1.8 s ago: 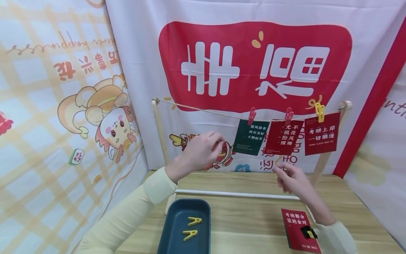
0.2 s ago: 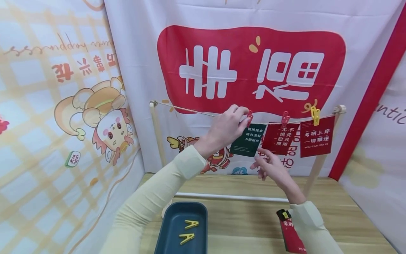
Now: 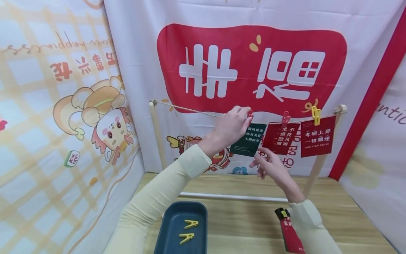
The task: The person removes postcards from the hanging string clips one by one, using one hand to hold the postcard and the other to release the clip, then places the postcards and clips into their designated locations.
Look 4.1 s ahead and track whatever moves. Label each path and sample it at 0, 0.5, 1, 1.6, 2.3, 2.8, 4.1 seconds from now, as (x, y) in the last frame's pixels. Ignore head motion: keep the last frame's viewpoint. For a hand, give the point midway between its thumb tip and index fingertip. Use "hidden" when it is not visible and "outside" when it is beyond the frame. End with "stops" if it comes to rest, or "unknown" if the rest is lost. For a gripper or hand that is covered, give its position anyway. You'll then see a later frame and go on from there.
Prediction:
dark green postcard: (249, 140) (249, 141) (248, 142) (247, 143) (248, 144) (248, 144) (244, 149)
left hand: (249, 118) (252, 116) (253, 119) (255, 116) (254, 120) (253, 120) (259, 112)
right hand: (251, 151) (248, 151) (247, 152) (245, 154) (246, 155) (245, 156) (245, 162)

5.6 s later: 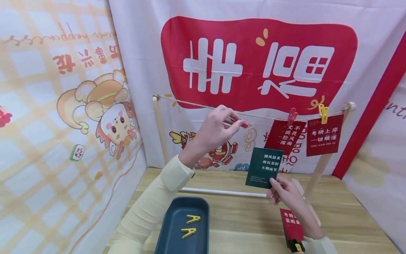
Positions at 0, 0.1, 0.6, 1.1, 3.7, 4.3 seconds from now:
dark green postcard: (265, 169) (265, 171) (269, 183) (278, 192) hidden hidden
red clothespin: (244, 125) (241, 126) (227, 144) (212, 164) (189, 242) (188, 245)
left hand: (238, 124) (235, 127) (222, 148) (205, 165) (186, 241) (183, 246)
right hand: (264, 179) (266, 181) (272, 194) (281, 206) unknown

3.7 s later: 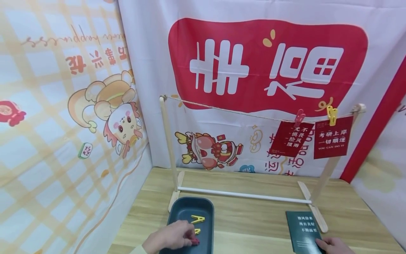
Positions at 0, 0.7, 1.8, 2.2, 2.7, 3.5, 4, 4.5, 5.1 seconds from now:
left hand: (190, 241) (188, 245) (200, 229) (205, 216) (211, 187) (230, 151) (247, 134) (260, 127) (272, 114)

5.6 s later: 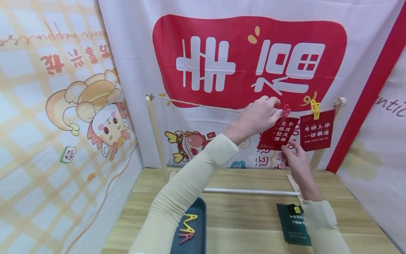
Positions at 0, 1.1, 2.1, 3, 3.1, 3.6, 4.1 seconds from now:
red postcard with bold white text: (278, 134) (278, 137) (278, 139) (270, 143) (270, 143) (269, 149) (268, 159)
red clothespin: (285, 113) hidden hidden (285, 110) (285, 106) (281, 108) (259, 113)
left hand: (277, 111) (290, 110) (289, 114) (283, 100) (282, 97) (279, 101) (256, 114)
right hand: (279, 142) (279, 142) (276, 145) (273, 148) (273, 148) (276, 156) (274, 165)

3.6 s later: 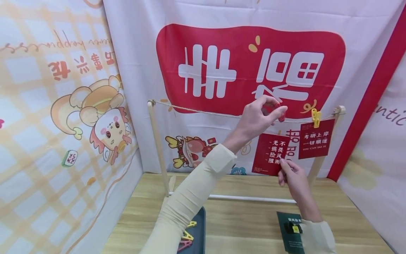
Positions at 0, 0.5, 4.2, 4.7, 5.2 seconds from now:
red postcard with bold white text: (270, 155) (267, 164) hidden hidden hidden
red clothespin: (281, 114) (258, 119) (185, 253) stops
left hand: (279, 108) (256, 120) outside outside (178, 252)
right hand: (276, 162) (274, 171) unknown

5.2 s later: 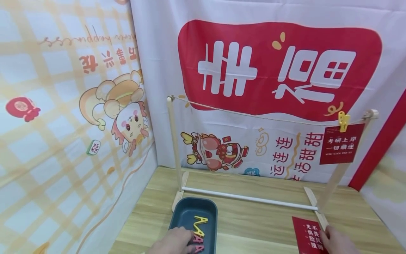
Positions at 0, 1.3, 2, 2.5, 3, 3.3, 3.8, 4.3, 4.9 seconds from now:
left hand: (190, 247) (198, 170) (224, 149) (259, 140) (285, 134) (292, 127) (299, 119) (312, 112) (327, 117)

